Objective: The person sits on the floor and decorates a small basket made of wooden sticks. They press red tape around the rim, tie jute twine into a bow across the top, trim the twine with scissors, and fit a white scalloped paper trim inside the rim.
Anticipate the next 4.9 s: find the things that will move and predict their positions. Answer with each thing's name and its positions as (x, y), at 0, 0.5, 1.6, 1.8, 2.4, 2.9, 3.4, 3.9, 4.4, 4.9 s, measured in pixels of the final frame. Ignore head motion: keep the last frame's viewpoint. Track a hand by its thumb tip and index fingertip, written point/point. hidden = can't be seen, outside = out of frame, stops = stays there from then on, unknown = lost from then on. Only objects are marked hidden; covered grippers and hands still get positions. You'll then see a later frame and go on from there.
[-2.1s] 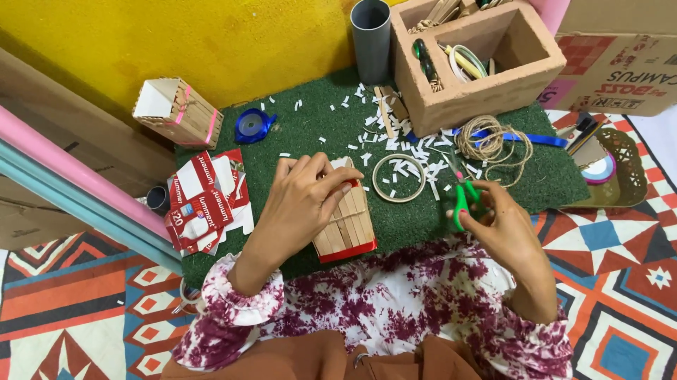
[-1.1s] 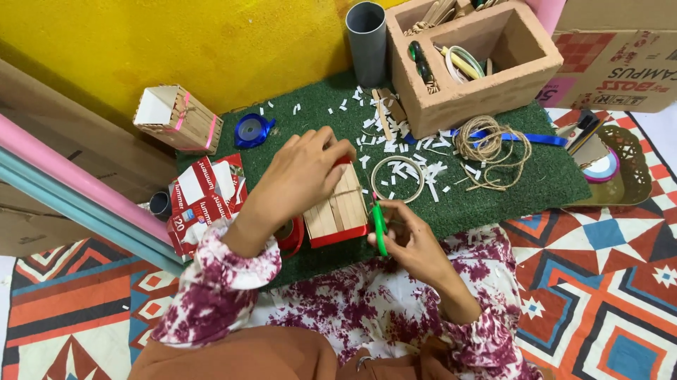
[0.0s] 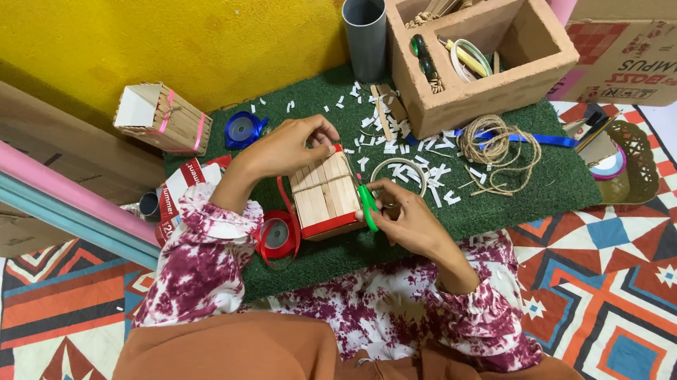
wooden stick basket with red trim: (325, 193) (327, 216) (330, 232) (329, 233) (330, 234) (308, 193) stops
green-handled scissors: (365, 196) (362, 211) (367, 225) (367, 225) (373, 230) (363, 229) stops
red ribbon strip: (334, 149) (334, 169) (330, 190) (329, 191) (329, 193) (323, 194) (334, 204) stops
left hand: (325, 151)/(332, 144) (329, 181)/(333, 172) (329, 202)/(336, 190) (331, 202)/(336, 190) (330, 202)/(334, 192) (332, 191)/(332, 185) (347, 193)/(344, 189) stops
right hand: (368, 212)/(363, 192) (368, 233)/(363, 204) (373, 245)/(370, 212) (374, 247)/(371, 214) (368, 258)/(372, 222) (351, 255)/(360, 221) (358, 245)/(366, 227) (357, 250)/(365, 239) (361, 252)/(365, 240) (360, 249)/(363, 232)

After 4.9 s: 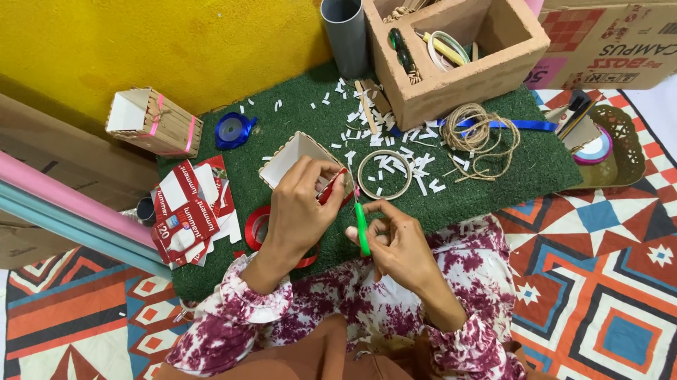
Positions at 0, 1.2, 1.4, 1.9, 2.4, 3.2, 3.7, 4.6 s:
wooden stick basket with red trim: (306, 176) (318, 195) (318, 194) (317, 193) (320, 194) (329, 195) (330, 198) (317, 203)
green-handled scissors: (360, 213) (352, 202) (352, 201) (351, 199) (358, 203) (426, 166) (425, 171) (423, 184)
red ribbon strip: (330, 186) (310, 174) (309, 173) (307, 173) (310, 170) (326, 174) (323, 175) (313, 193)
left hand: (342, 177)/(338, 172) (322, 171)/(324, 167) (322, 170)/(326, 166) (320, 170)/(323, 164) (321, 169)/(322, 165) (321, 171)/(326, 169) (320, 182)/(328, 174) (306, 224)/(290, 229)
right hand: (353, 232)/(356, 217) (355, 229)/(352, 195) (355, 228)/(352, 194) (356, 227)/(352, 198) (350, 225)/(356, 200) (426, 190)/(442, 174) (383, 161)/(377, 147) (332, 175)/(324, 174)

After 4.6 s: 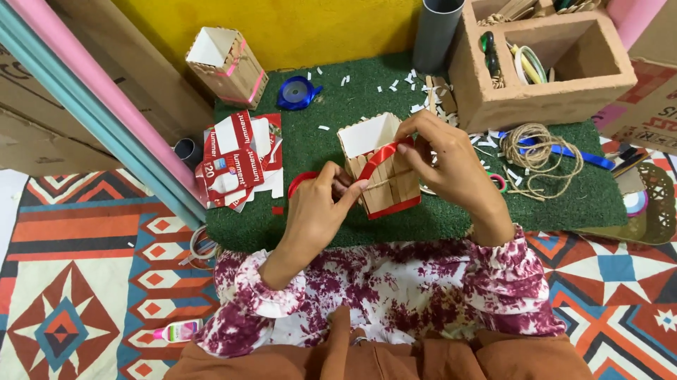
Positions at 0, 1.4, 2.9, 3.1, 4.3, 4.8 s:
wooden stick basket with red trim: (381, 169) (376, 168) (378, 182) (381, 182) (364, 196) (369, 192)
red ribbon strip: (380, 157) (363, 150) (380, 143) (377, 143) (376, 156) (385, 152)
left hand: (365, 186)/(344, 188) (352, 150)/(352, 153) (366, 141)/(364, 143) (370, 141)/(371, 144) (364, 161)/(369, 154) (374, 159)/(380, 153)
right hand: (404, 144)/(397, 141) (373, 148)/(377, 145) (400, 131)/(395, 126) (390, 143)/(389, 138) (394, 158)/(395, 156) (400, 158)/(397, 157)

